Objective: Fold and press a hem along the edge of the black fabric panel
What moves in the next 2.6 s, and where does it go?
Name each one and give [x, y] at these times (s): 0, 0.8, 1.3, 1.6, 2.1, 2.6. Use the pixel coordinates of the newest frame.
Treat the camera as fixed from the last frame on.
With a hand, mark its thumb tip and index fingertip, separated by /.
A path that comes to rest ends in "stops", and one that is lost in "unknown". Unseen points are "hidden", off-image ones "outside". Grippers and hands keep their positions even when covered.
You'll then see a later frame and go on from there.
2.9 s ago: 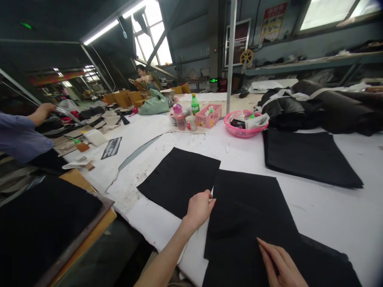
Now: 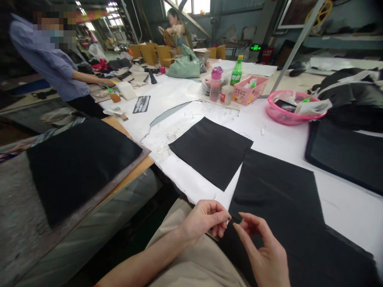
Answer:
small black-and-white tape scrap: [235, 218] [221, 217] [219, 220] [216, 219] [207, 215] [208, 218]
left hand: [231, 214]/[228, 221] [221, 218]/[220, 224] [218, 211]/[215, 217] [213, 208]/[213, 220] [206, 208]/[206, 225] [206, 209]/[207, 226]
right hand: [239, 225]/[243, 217] [222, 224]/[225, 216] [225, 225]/[228, 216] [219, 223]/[218, 216] [214, 220]/[209, 213] [215, 219]/[213, 218]

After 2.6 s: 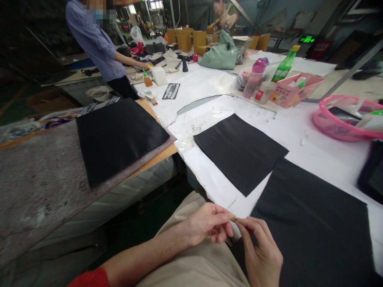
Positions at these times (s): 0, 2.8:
small black-and-white tape scrap: [234, 222] [218, 218]
left hand: [235, 214]/[232, 231] [167, 191]/[167, 185]
right hand: [242, 226]/[238, 224] [224, 225]/[222, 219]

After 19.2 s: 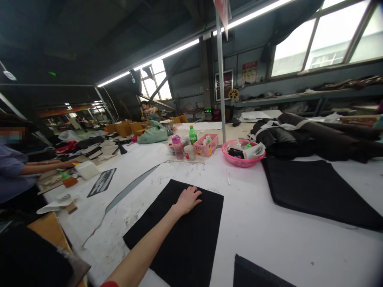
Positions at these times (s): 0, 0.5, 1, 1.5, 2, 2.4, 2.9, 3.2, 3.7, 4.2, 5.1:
black fabric panel with hem strip: [259, 277] [259, 277] [259, 277] [259, 277] [259, 277] outside outside outside outside outside outside
left hand: [201, 200]/[202, 194] [201, 200]/[197, 189] [200, 198]/[192, 190] outside outside outside outside/[239, 266] outside/[236, 265] outside/[234, 266] outside/[243, 275] [241, 284]/[243, 281]

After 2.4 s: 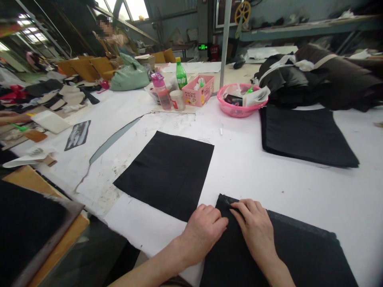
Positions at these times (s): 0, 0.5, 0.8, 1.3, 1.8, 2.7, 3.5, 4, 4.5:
black fabric panel with hem strip: [278, 254] [282, 247] [281, 240] [278, 232] [283, 235] [310, 249] [301, 266] [291, 251] [279, 223]
left hand: [225, 227]/[228, 223] [224, 212]/[223, 197] [224, 212]/[221, 197] [224, 212]/[219, 198] [225, 211]/[226, 203] [223, 208]/[225, 206] [226, 208]/[224, 208] [225, 209]/[222, 205] [227, 202]/[226, 201]

